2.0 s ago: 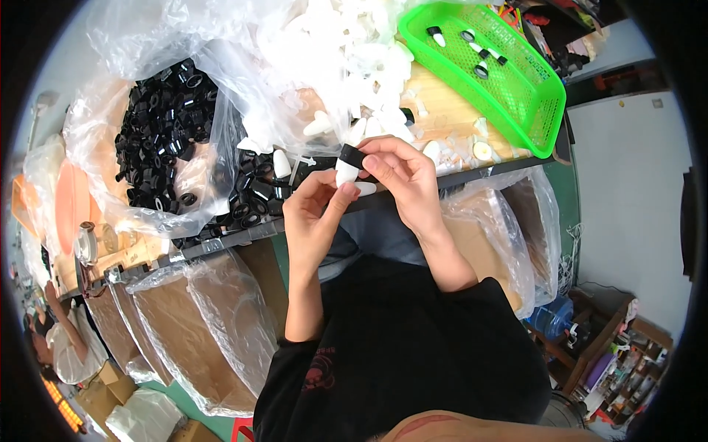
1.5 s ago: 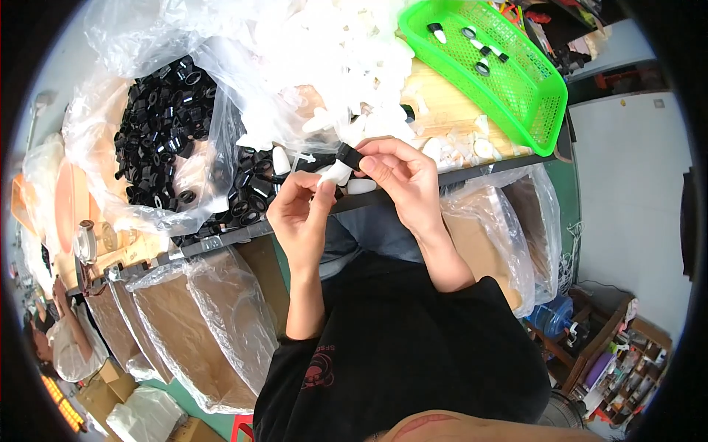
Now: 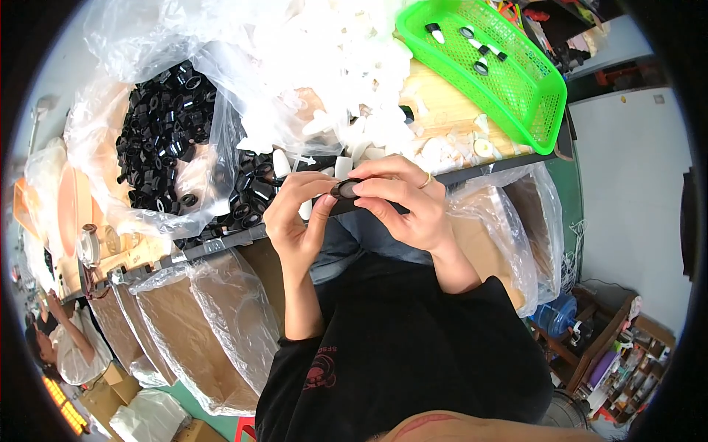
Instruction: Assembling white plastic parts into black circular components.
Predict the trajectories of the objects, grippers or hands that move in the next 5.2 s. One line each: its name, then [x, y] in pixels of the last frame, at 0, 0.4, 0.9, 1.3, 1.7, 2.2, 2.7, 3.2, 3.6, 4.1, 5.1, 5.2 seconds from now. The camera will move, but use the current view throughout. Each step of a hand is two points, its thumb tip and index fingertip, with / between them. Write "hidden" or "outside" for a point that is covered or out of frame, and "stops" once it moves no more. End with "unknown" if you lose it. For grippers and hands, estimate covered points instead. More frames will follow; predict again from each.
black oval ring: [346, 189] [347, 189] [345, 192] [307, 177] [299, 172] [304, 159] [319, 158] [276, 160] [325, 165] [352, 174] [454, 54] [470, 38]
white pointed plastic part: [347, 189] [348, 189] [325, 182] [307, 176] [300, 171] [306, 158] [291, 159] [277, 160] [325, 164] hidden hidden [474, 32]
left hand: [334, 193]/[328, 183] [332, 191]/[329, 184] [344, 196]/[339, 176] [308, 184]/[300, 166] [300, 181]/[290, 158] [303, 172]/[293, 150] [314, 173]/[307, 151] [271, 173]/[265, 155] [318, 177]/[313, 155] [343, 186]/[342, 171] [187, 196]/[182, 190] [215, 186]/[209, 171]
right hand: [356, 203]/[357, 188] [357, 201]/[355, 189] [358, 205]/[347, 190] [340, 123]/[331, 117] [302, 104]/[296, 97] [350, 142]/[346, 144] [339, 169]/[319, 153] [373, 175]/[367, 171] [372, 186]/[372, 179] [358, 184]/[352, 163] [450, 114]/[461, 91] [409, 106]/[413, 85]

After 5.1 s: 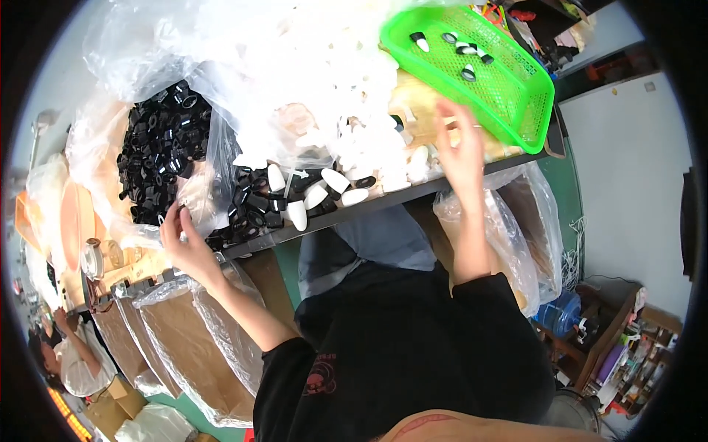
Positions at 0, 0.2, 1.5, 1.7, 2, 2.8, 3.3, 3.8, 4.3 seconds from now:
black oval ring: [432, 62] [446, 45] stops
black oval ring: hidden [221, 193] [318, 186] [323, 181] [325, 182] [337, 177] [351, 160] [323, 178] [316, 184]
white pointed plastic part: hidden hidden [332, 185] [338, 179] [339, 179] [349, 172] [309, 195] [340, 188] [338, 184]
left hand: [187, 211]/[182, 205] [213, 200]/[207, 186] [314, 189]/[310, 171] [317, 188]/[313, 169] [320, 187]/[316, 168] [328, 191]/[327, 193] [293, 197]/[299, 192] [321, 195]/[322, 196] [317, 196]/[302, 170]
right hand: [436, 121]/[446, 97] [396, 116]/[399, 95] [334, 198]/[342, 181] [332, 198]/[345, 176] [334, 196]/[347, 175] [346, 195]/[353, 168] [354, 178]/[360, 157] [334, 194]/[336, 182] [334, 186]/[338, 174]

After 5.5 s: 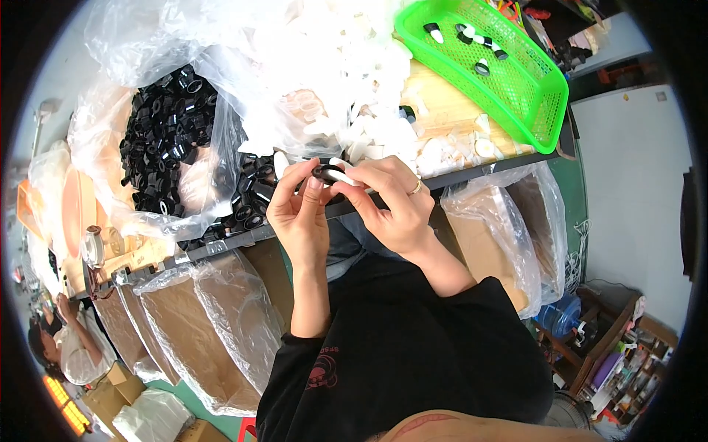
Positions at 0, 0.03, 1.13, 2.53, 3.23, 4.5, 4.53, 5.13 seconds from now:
black oval ring: [327, 173] [327, 174] [334, 179] [341, 172] [350, 159] [352, 183] [352, 184] [341, 184]
white pointed plastic part: [342, 177] [342, 178] [345, 185] [327, 180] [334, 177] [352, 183] [352, 184] [341, 184]
left hand: [316, 182]/[311, 164] [316, 182]/[311, 164] [323, 183]/[316, 164] [318, 177]/[323, 174] [314, 175]/[336, 180] [354, 198]/[343, 170] [354, 198]/[343, 170] [343, 194]/[333, 176]
right hand: [343, 183]/[350, 169] [342, 184]/[350, 171] [336, 193]/[347, 166] [346, 189]/[349, 174] [356, 172]/[350, 163] [360, 194]/[360, 174] [360, 195]/[359, 176] [387, 166]/[384, 151]

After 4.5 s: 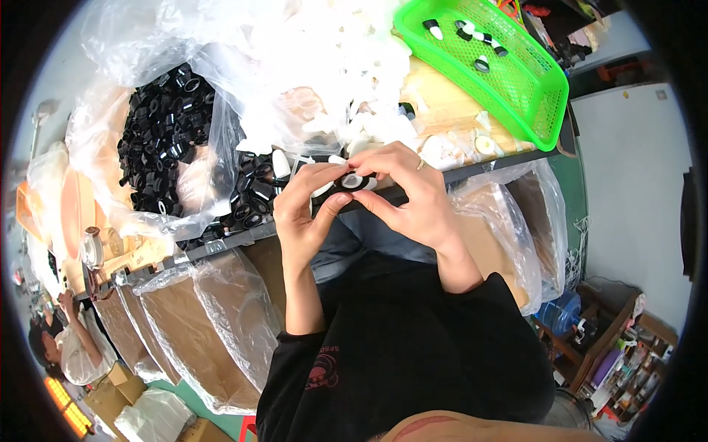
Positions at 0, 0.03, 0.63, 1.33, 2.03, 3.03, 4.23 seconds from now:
black oval ring: [352, 181] [351, 182] [341, 182] [350, 183] [363, 190] [317, 183] [333, 171]
white pointed plastic part: [352, 181] [351, 181] [339, 182] [349, 181] hidden [320, 180] hidden
left hand: [353, 196]/[342, 167] [353, 196]/[342, 168] [342, 191]/[333, 174] [349, 191]/[338, 173] [368, 201]/[354, 178] [324, 190]/[312, 171] [326, 180]/[320, 161]
right hand: [359, 192]/[360, 172] [359, 192]/[359, 173] [386, 163]/[383, 149] [427, 103]/[427, 97] [377, 191]/[387, 185] [330, 117]/[325, 118] [339, 186]/[331, 162]

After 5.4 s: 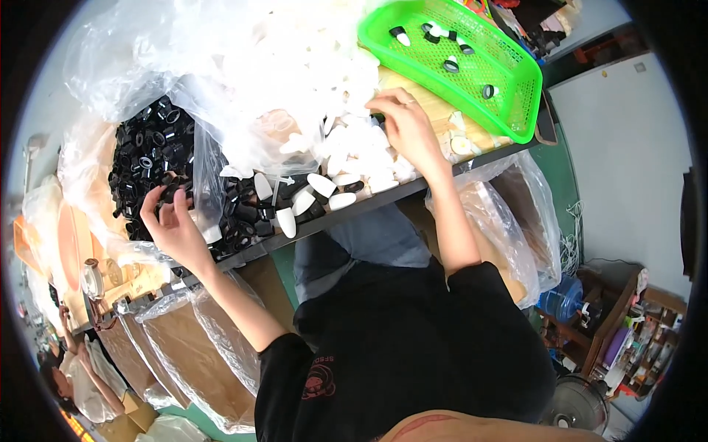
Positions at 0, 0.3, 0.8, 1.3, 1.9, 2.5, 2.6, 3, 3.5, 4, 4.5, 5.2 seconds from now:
black oval ring: [169, 194] [242, 185] [315, 184] [311, 192] [312, 195] [319, 184] [321, 176] [324, 172] [330, 171] [324, 188] [321, 199] [329, 182]
white pointed plastic part: hidden hidden [348, 168] [325, 186] [322, 200] [302, 189] [309, 185] [309, 187] [323, 191] [311, 205] [320, 199] [318, 197]
left hand: [180, 192]/[167, 186] [251, 193]/[238, 178] [314, 197]/[300, 171] [307, 201]/[302, 177] [306, 195]/[298, 178] [295, 189]/[282, 181] [295, 189]/[284, 178] [310, 186]/[313, 191] [322, 191]/[325, 196] [317, 206]/[320, 205] [317, 202]/[315, 188] [328, 201]/[325, 196]
right hand: [386, 114]/[376, 106] [378, 106]/[375, 103] [349, 180]/[355, 157] [328, 195]/[338, 183] [318, 206]/[328, 179] [326, 198]/[334, 182] [326, 192]/[335, 176] [334, 185]/[334, 170] [340, 182]/[336, 171] [332, 199]/[329, 184] [327, 214]/[332, 194] [339, 193]/[344, 165]

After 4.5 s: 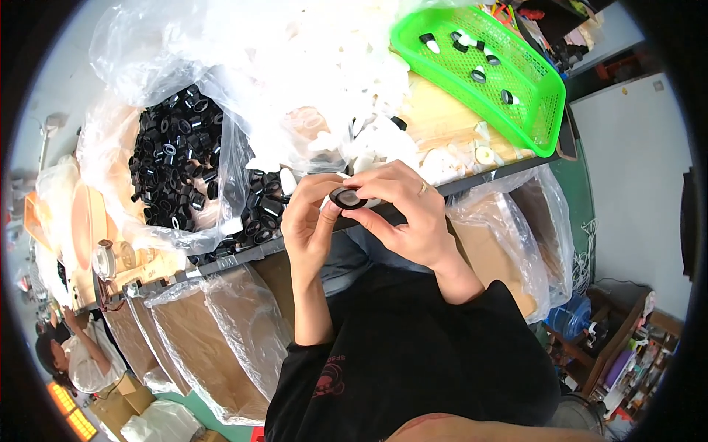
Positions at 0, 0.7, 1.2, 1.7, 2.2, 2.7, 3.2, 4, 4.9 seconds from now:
black oval ring: [348, 198] [357, 182] [346, 198] [342, 201] [349, 200] [354, 204] [345, 202] [306, 181] [327, 185]
white pointed plastic part: [347, 198] [345, 196] [346, 199] [342, 201] [349, 200] hidden hidden [306, 181] hidden
left hand: [343, 201]/[342, 187] [354, 200]/[352, 195] [334, 205]/[331, 190] [338, 211]/[331, 190] [346, 209]/[337, 188] [351, 210]/[342, 192] [343, 207]/[335, 190] [301, 193]/[292, 172] [317, 193]/[314, 177]
right hand: [353, 213]/[361, 193] [366, 193]/[372, 166] [384, 177]/[385, 164] [424, 139]/[428, 137] [410, 176]/[415, 162] [368, 209]/[374, 204] [354, 220]/[353, 201] [319, 130]/[322, 125] [330, 192]/[327, 179]

